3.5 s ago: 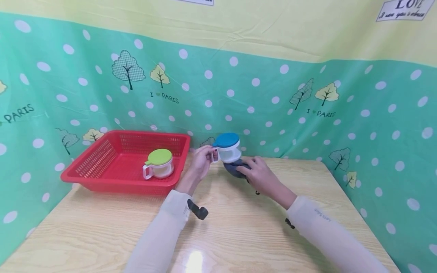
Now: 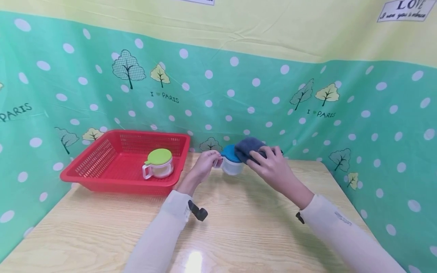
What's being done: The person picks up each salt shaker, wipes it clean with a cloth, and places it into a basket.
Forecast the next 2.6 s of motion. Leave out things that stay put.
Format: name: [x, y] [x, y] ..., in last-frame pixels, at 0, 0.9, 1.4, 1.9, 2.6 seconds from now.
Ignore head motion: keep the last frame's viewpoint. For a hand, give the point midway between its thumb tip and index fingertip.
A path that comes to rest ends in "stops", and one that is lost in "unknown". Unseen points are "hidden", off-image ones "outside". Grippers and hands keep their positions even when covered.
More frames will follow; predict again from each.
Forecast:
salt shaker with blue lid: [231, 160] [231, 161] [233, 164] [233, 157] [220, 147]
dark blue-gray cloth: [249, 149] [245, 151] [238, 146] [256, 146] [283, 162]
left hand: [218, 159] [219, 160] [221, 161] [217, 158] [203, 148]
right hand: [250, 162] [245, 165] [238, 159] [253, 156] [284, 168]

